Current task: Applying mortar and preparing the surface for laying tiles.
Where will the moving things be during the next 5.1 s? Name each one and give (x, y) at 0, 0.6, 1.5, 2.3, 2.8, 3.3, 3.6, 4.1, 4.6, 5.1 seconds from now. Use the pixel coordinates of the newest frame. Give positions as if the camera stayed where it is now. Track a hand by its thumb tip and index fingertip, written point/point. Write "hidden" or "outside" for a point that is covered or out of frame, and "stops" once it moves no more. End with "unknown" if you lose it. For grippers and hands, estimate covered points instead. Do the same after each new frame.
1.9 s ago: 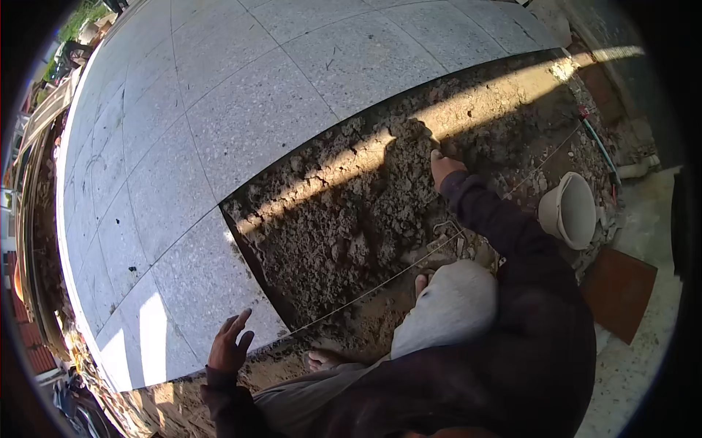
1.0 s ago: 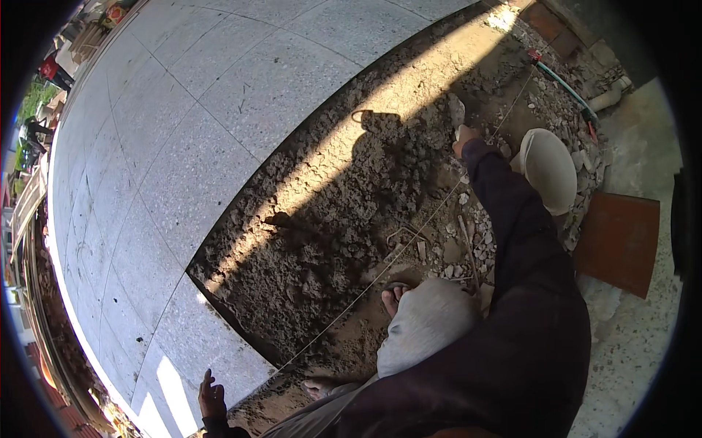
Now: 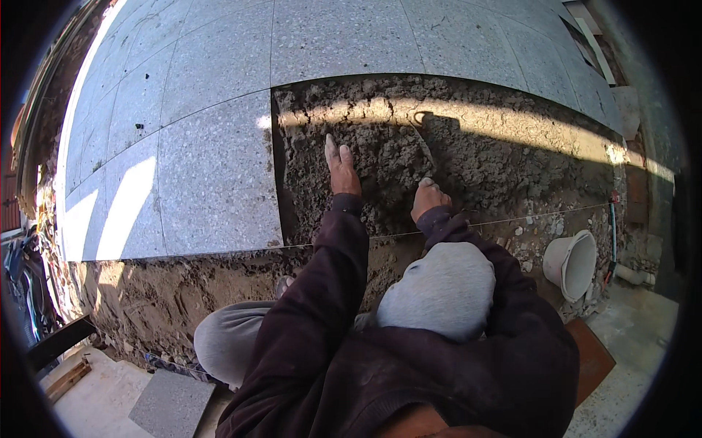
metal trowel with wooden handle: (426, 153) (411, 144) (339, 115) (558, 166) (463, 117) (434, 101) (404, 135) (346, 123) (353, 95) (457, 131)
left hand: (342, 147)/(329, 136) (311, 154)/(297, 151) (327, 124)/(309, 123) (328, 118)/(316, 111) (322, 135)/(312, 130) (308, 126)/(298, 118) (282, 132)/(277, 124) (285, 132)/(279, 128) (284, 128)/(275, 123) (301, 132)/(290, 120)
right hand: (420, 205)/(431, 184) (420, 162)/(424, 150) (357, 121)/(368, 117) (536, 153)/(554, 155) (484, 154)/(489, 137) (442, 111)/(449, 113) (409, 130)/(406, 134) (366, 129)/(370, 126) (361, 102)/(371, 98) (469, 143)/(473, 147)

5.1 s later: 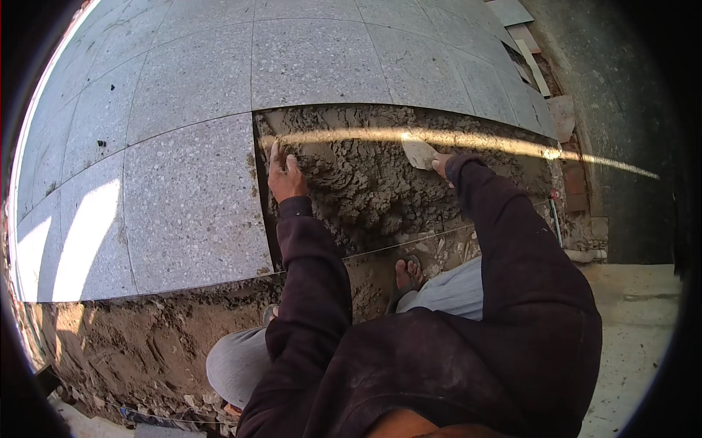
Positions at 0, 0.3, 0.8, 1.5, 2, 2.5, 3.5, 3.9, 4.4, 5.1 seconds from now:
metal trowel with wooden handle: (421, 154) (450, 125) (372, 171) (368, 208) (339, 201) (320, 213) (364, 171) (393, 217) (491, 156) (476, 173)
left hand: (288, 157)/(276, 144) (311, 165)/(302, 152) (310, 209)/(289, 203) (323, 223)/(310, 215) (312, 240)/(294, 243) (298, 269)/(297, 268) (339, 259)/(341, 262) (358, 238)/(372, 239) unknown
right hand: (433, 164)/(434, 167) (467, 147)/(466, 143) (393, 206)/(390, 194) (387, 232)/(384, 227) (371, 193)/(364, 187) (355, 218)/(346, 211) (404, 179)/(398, 175) (431, 218)/(424, 212) (508, 177)/(507, 172) (477, 186)/(478, 180)

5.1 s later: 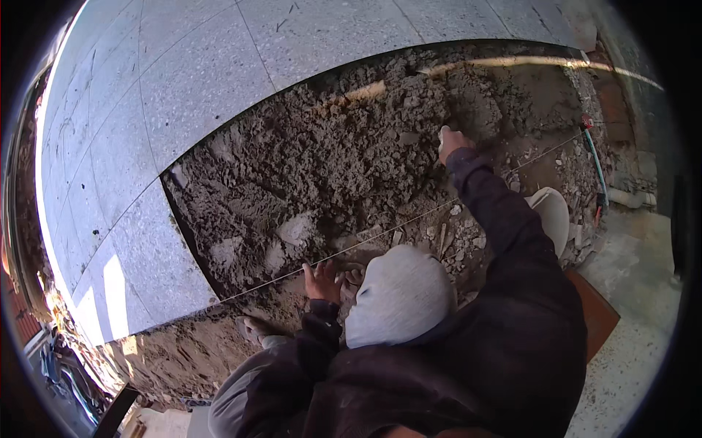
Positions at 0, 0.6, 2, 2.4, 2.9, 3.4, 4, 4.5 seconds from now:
metal trowel with wooden handle: (443, 126) (330, 193) (362, 203) (527, 112) (476, 163) (398, 171) (274, 103) (250, 166)
left hand: (302, 265)/(323, 260) (294, 252)/(326, 243) (298, 259)/(333, 248) (303, 271)/(319, 263) (319, 272)/(331, 269) (311, 271)/(316, 259) (188, 402)/(171, 392) (203, 414)/(190, 402)
right hand: (447, 144)/(449, 135) (361, 225)/(362, 217) (395, 200)/(401, 191) (521, 140)/(529, 138) (473, 174)/(481, 166) (391, 179)/(402, 173) (317, 133)/(318, 121) (268, 179)/(276, 181)

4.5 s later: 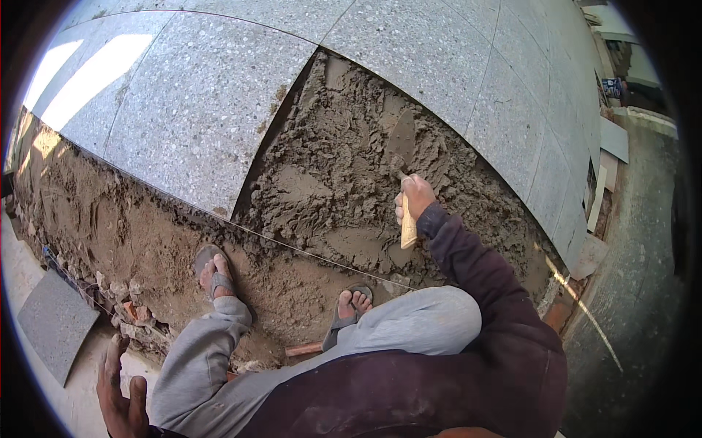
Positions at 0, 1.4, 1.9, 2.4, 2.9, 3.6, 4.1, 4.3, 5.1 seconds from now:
metal trowel with wooden handle: (401, 153) (404, 116) (458, 180) (346, 219) (448, 234) (519, 226) (486, 229) (480, 228) (417, 236)
left hand: (141, 378)/(114, 338) (234, 414)/(238, 386) (241, 406)/(247, 373) (265, 406)/(278, 374) (192, 358)/(183, 311) (105, 286)/(96, 249) (285, 277)/(295, 247) (323, 263)/(317, 249) (341, 255)/(359, 262)
right hand: (405, 181)/(405, 188) (417, 137)/(420, 131) (458, 198)/(461, 199) (371, 246)/(376, 242) (466, 264)/(468, 255) (509, 248)/(508, 247) (474, 242)/(476, 239) (462, 247)/(467, 243) (433, 259)/(426, 270)

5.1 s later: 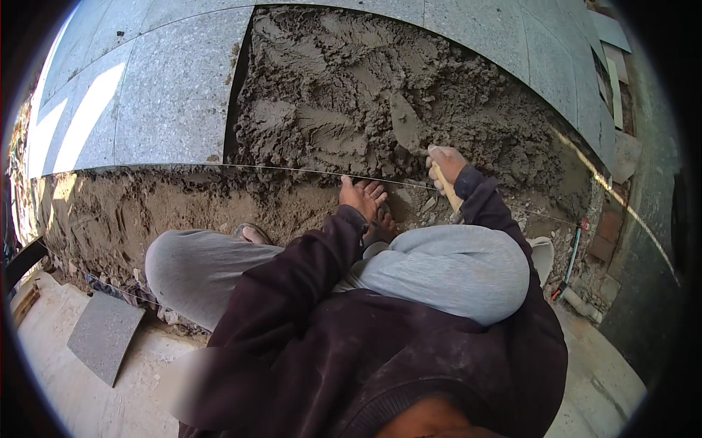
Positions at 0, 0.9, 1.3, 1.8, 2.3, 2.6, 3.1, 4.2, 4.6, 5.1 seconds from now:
metal trowel with wooden handle: (410, 129) (485, 156) (505, 167) (484, 169) (422, 119) (428, 104) (337, 75) (370, 37) (390, 53) (423, 66)
left hand: (344, 174)/(369, 181) (341, 174)/(363, 177) (330, 182)/(341, 188) (386, 194)/(387, 193) (314, 128)/(314, 116) unknown
right hand: (435, 148)/(434, 164) (494, 184)/(497, 189) (496, 190)/(502, 185) (470, 181)/(476, 179) (415, 137)/(428, 130) (427, 126)/(435, 112) (348, 83)/(350, 96) (386, 47)/(403, 50) (416, 65)/(429, 68) (447, 82)/(456, 84)

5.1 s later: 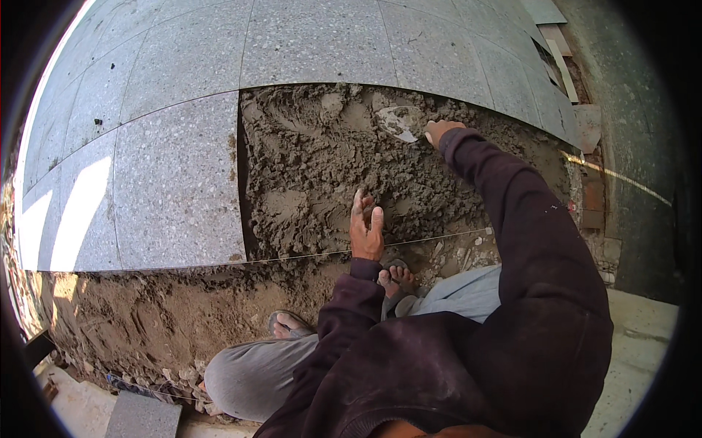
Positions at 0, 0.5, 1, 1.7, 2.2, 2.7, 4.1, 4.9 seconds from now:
metal trowel with wooden handle: (404, 124) (435, 143) (364, 244) (310, 191) (292, 129) (290, 216) (510, 177) (460, 179)
left hand: (377, 208)/(359, 191) (355, 205)/(336, 191) (313, 211)/(319, 202) (293, 226)/(282, 226) (298, 221)/(288, 218) (265, 237)/(260, 234) (236, 244)/(213, 231) (327, 210)/(303, 192)
right hand: (429, 135)/(435, 133) (441, 145)/(447, 159) (349, 220)/(352, 228) (348, 196)/(354, 188) (315, 133)/(329, 127) (316, 225)/(330, 227) (501, 199)/(505, 197) (441, 210)/(449, 200)

